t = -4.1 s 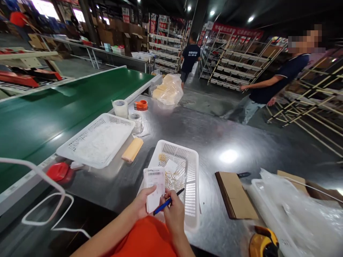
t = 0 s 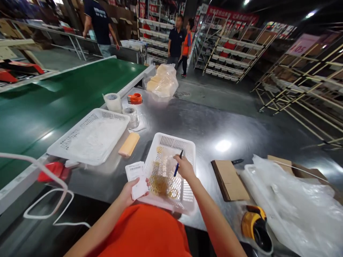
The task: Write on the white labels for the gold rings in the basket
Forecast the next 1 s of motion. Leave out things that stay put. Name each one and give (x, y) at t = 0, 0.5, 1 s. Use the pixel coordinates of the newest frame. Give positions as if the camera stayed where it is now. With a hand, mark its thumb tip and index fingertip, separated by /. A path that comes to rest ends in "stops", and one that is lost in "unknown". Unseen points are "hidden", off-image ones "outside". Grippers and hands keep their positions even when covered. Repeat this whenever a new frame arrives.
blue pen: (178, 163) (180, 181) (181, 176)
right hand: (180, 165)/(173, 158) (183, 180)/(177, 174) (179, 185)/(175, 180)

